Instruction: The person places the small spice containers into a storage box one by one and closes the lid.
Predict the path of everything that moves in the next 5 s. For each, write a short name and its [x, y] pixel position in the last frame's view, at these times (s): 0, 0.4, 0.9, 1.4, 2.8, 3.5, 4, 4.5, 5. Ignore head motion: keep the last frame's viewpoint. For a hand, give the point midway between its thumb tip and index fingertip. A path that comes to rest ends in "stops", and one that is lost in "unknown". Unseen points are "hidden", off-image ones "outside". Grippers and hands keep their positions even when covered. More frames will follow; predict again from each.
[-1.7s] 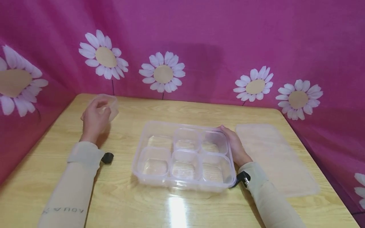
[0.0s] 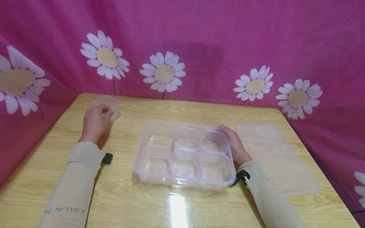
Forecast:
small clear plastic container: [107, 109] [107, 109] [108, 110] [110, 112] [125, 111] [135, 108] [142, 109] [151, 117] [158, 123]
left hand: [116, 110] [117, 111] [117, 111] [119, 113] [132, 113] [140, 113] [147, 115] [155, 124] [160, 131]

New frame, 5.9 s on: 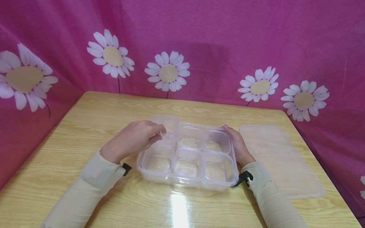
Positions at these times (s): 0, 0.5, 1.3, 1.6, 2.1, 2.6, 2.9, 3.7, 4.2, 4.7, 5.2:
left hand: [166, 136] [167, 138] [168, 140] [170, 140] [168, 144] [168, 143] [168, 142] [168, 139] [155, 115] [151, 117] [153, 117]

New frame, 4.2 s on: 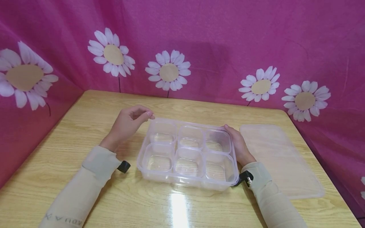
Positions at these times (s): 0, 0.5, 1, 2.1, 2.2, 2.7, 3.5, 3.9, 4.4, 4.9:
right hand: [222, 127] [222, 127] [222, 126] [222, 127] [222, 127] [225, 124] [240, 121] [244, 125] [243, 137] [244, 143]

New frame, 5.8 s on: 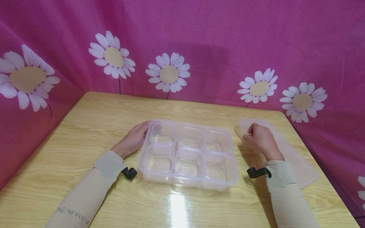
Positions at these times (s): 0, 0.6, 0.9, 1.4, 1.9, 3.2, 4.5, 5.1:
translucent storage box lid: [275, 152] [274, 140] [274, 133] [271, 123] [270, 121] [221, 116] [189, 122] [190, 140]
left hand: [158, 122] [158, 122] [158, 122] [158, 122] [157, 122] [158, 110] [149, 108] [155, 130]
right hand: [247, 135] [252, 125] [257, 116] [268, 106] [274, 96] [213, 78] [228, 102] [225, 116]

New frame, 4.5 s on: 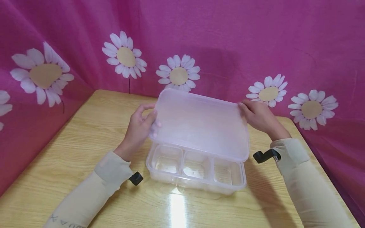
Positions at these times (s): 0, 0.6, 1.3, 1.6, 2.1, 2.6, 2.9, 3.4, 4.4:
translucent storage box lid: [201, 124] [200, 142] [198, 149] stops
left hand: [160, 109] [164, 130] [161, 140] [160, 142] [159, 144] [160, 143] [160, 143] [171, 128] [173, 131]
right hand: [238, 106] [234, 119] [230, 128] [230, 128] [230, 130] [230, 131] [229, 131] [230, 129] [222, 133]

